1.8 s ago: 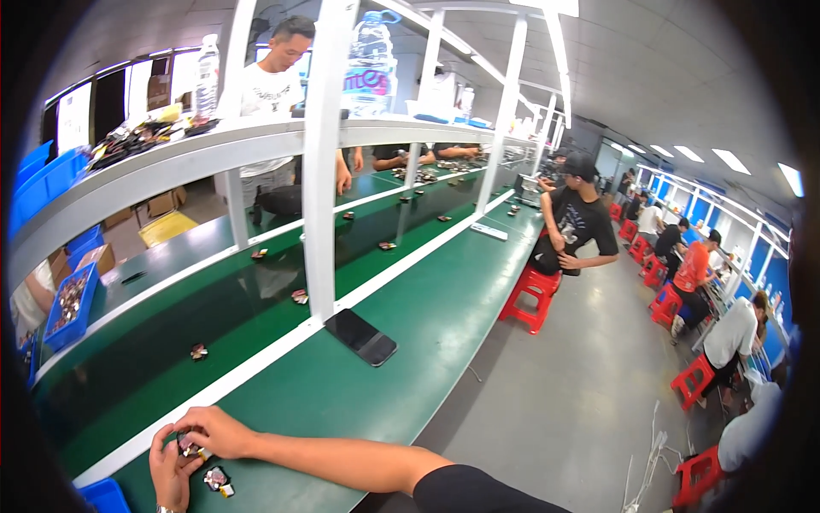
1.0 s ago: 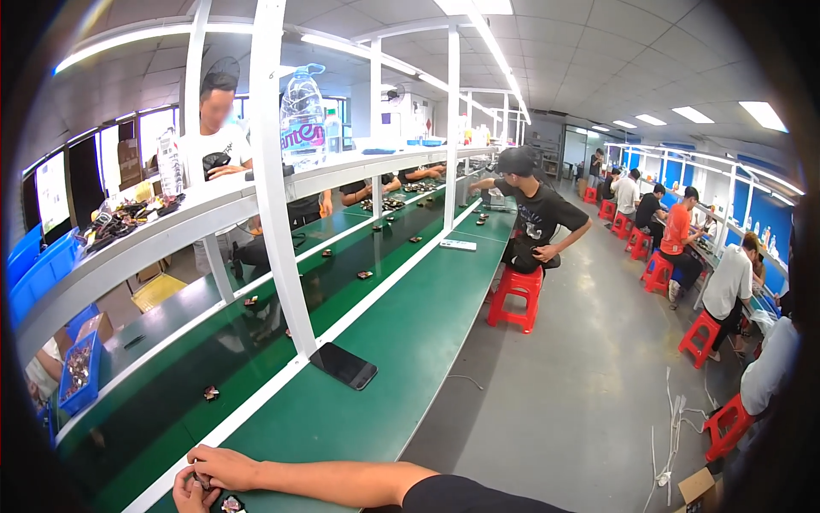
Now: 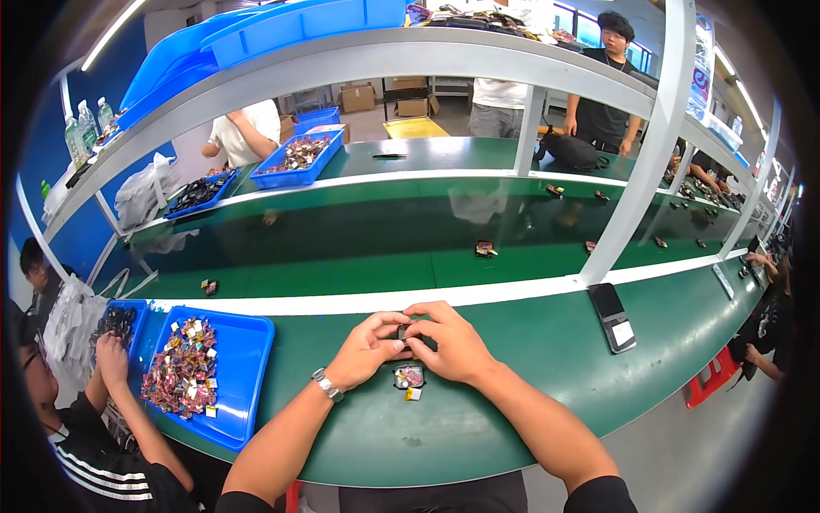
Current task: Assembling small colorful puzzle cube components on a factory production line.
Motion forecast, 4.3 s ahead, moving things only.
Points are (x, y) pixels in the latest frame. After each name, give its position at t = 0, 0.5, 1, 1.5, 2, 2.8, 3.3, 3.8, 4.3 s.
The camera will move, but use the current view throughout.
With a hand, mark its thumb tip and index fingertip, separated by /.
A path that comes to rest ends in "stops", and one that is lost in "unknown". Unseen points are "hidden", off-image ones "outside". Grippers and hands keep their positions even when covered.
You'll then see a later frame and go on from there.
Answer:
left hand: (400, 344)/(408, 320) (401, 341)/(411, 324) (398, 335)/(404, 321) (402, 337)/(401, 330) (397, 331)/(396, 333) (370, 317)/(374, 310) unknown
right hand: (414, 341)/(415, 337) (414, 349)/(411, 340) (412, 344)/(407, 336) (414, 339)/(409, 333) (405, 341)/(402, 335) (375, 329)/(382, 330) (370, 318)/(376, 318) (401, 343)/(399, 334) (401, 343)/(398, 333)

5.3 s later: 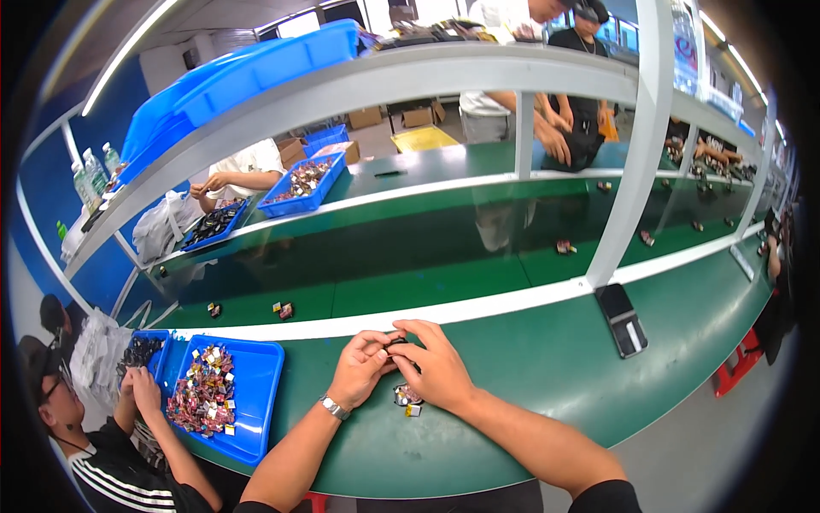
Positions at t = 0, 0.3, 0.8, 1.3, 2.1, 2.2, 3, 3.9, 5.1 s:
small black component with red and yellow parts: (396, 345) (360, 376) (367, 384) (373, 374) (371, 358) (369, 359) (449, 275) (512, 264) (512, 264)
small black component with red and yellow parts: (409, 398) (409, 398) (409, 398) (409, 398) (409, 398) (409, 398) (409, 398) (404, 361) (398, 350)
left hand: (383, 352)/(385, 340) (390, 347)/(393, 334) (392, 346)/(395, 333) (391, 345)/(391, 333) (396, 351)/(396, 336) (396, 351)/(397, 336) (388, 338)/(393, 333) (398, 348)/(406, 337) (393, 363)/(398, 338)
right hand: (399, 359)/(394, 348) (405, 348)/(403, 342) (400, 350)/(400, 341) (400, 350)/(399, 339) (403, 348)/(405, 337) (403, 348)/(405, 338) (471, 266)/(476, 257) (413, 371)/(397, 335) (404, 361)/(402, 354)

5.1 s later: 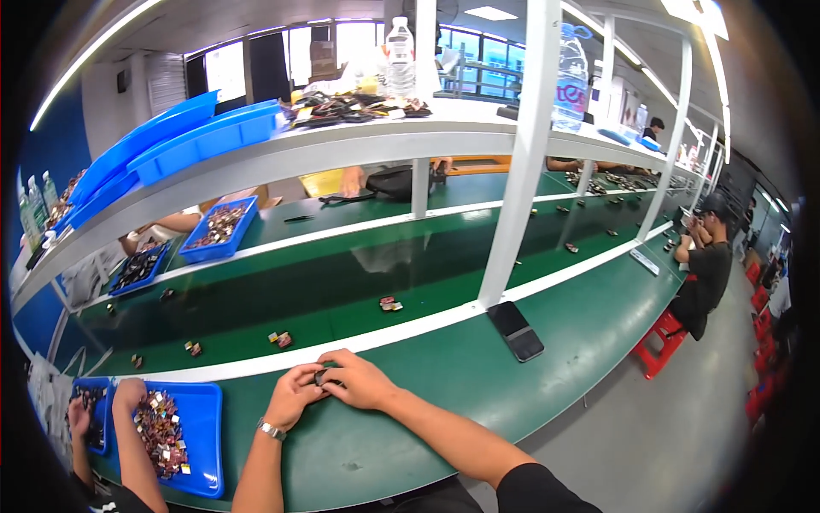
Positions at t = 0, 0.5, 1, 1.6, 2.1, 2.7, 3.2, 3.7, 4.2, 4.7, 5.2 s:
small black component with red and yellow parts: (322, 377) (328, 378) (320, 379) (317, 376) (310, 377) (304, 375) (300, 378) (293, 378) (291, 376) (371, 310) (363, 318)
small black component with red and yellow parts: (281, 339) (281, 339) (281, 339) (281, 339) (281, 339) (281, 339) (281, 339) (281, 339) (281, 339) (281, 339) (278, 383)
left hand: (319, 390)/(321, 369) (326, 381)/(332, 368) (323, 384)/(327, 368) (317, 378)/(322, 366) (321, 377)/(323, 366) (317, 375)/(318, 364) (318, 373)/(321, 360) (317, 373)/(321, 360) (317, 371)/(317, 357) (319, 369)/(321, 357) (305, 363)/(314, 358)
right hand: (328, 388)/(326, 382) (339, 387)/(335, 381) (334, 388)/(331, 382) (329, 385)/(326, 378) (326, 384)/(320, 375) (326, 381)/(321, 372) (330, 373)/(327, 368) (327, 376)/(324, 369) (325, 378)/(321, 365) (384, 311)/(396, 294) (343, 366)/(345, 333)

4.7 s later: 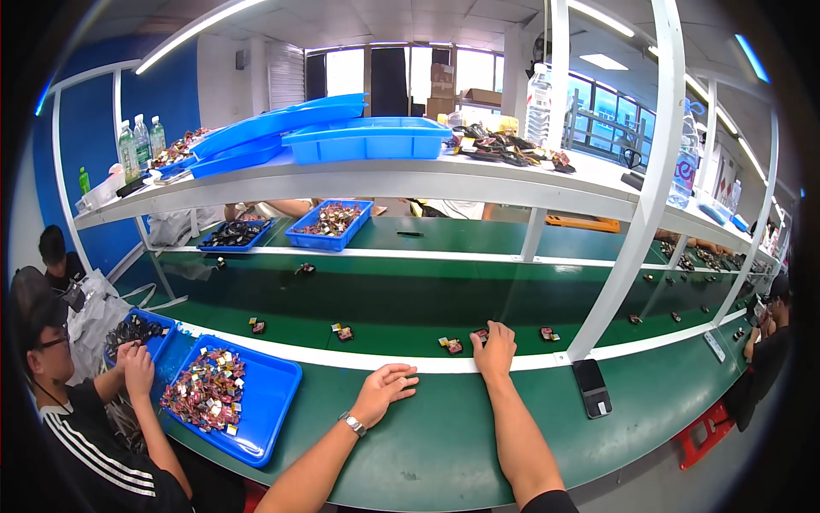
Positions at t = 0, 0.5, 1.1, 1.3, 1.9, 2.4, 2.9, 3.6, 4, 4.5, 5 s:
small black component with red and yellow parts: (482, 336) (558, 334) stops
small black component with red and yellow parts: (451, 345) (428, 375) (410, 388) (414, 386) (416, 387) (416, 389) (416, 388) (415, 379) (414, 384) (412, 381) (407, 378)
right hand: (475, 341)/(490, 327) (426, 382)/(438, 352) (416, 396)/(412, 380) (418, 395)/(415, 385) (417, 392)/(416, 387) (417, 395)/(416, 390) (412, 394)/(410, 386) (410, 391)/(407, 381) (412, 386)/(411, 378) (411, 386)/(412, 380) (404, 389)/(406, 378)

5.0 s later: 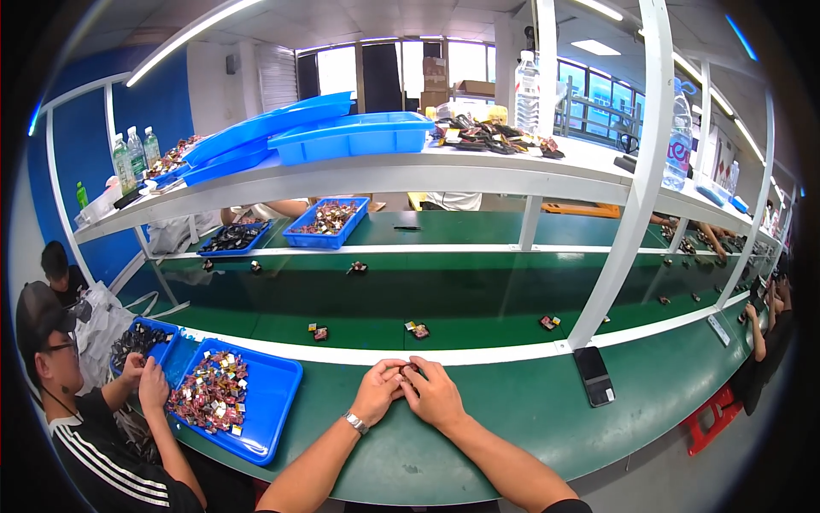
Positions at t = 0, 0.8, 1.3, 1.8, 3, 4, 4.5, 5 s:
small black component with red and yellow parts: (406, 372) (494, 345) (545, 325) stops
small black component with red and yellow parts: (418, 330) (434, 329) (410, 381) (409, 371) stops
right hand: (406, 383)/(408, 371) (433, 338)/(448, 316) (423, 386)/(416, 362) (416, 383)/(415, 375) (411, 386)/(410, 379) (410, 384)/(406, 375) stops

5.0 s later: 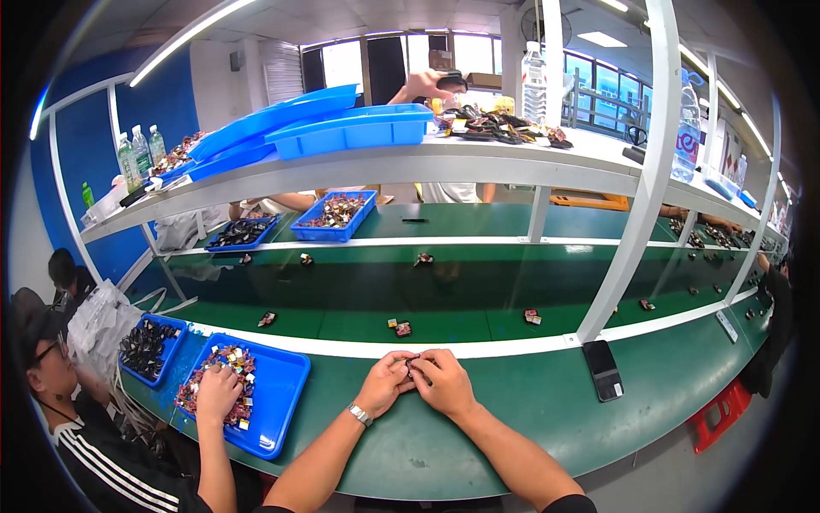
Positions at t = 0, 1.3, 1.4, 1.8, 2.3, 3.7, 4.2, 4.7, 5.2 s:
small black component with red and yellow parts: (413, 366) (416, 370) (417, 372) (452, 321) (508, 318) stops
small black component with red and yellow parts: (400, 328) (400, 328) (400, 328) (400, 328) (394, 332) (395, 375) (412, 377) (423, 375) (423, 374)
left hand: (408, 367)/(412, 356) (406, 364)/(408, 356) (406, 365)/(409, 357) (407, 365)/(410, 354) (404, 360)/(407, 352) (416, 383)/(424, 364) (415, 378)/(423, 365) stops
right hand: (417, 372)/(416, 364) (415, 369)/(419, 359) (414, 370)/(418, 359) (467, 317)/(473, 309) (435, 333)/(448, 314) (425, 382)/(424, 377) (423, 384)/(423, 378) (420, 382)/(419, 375) (420, 382)/(417, 373)

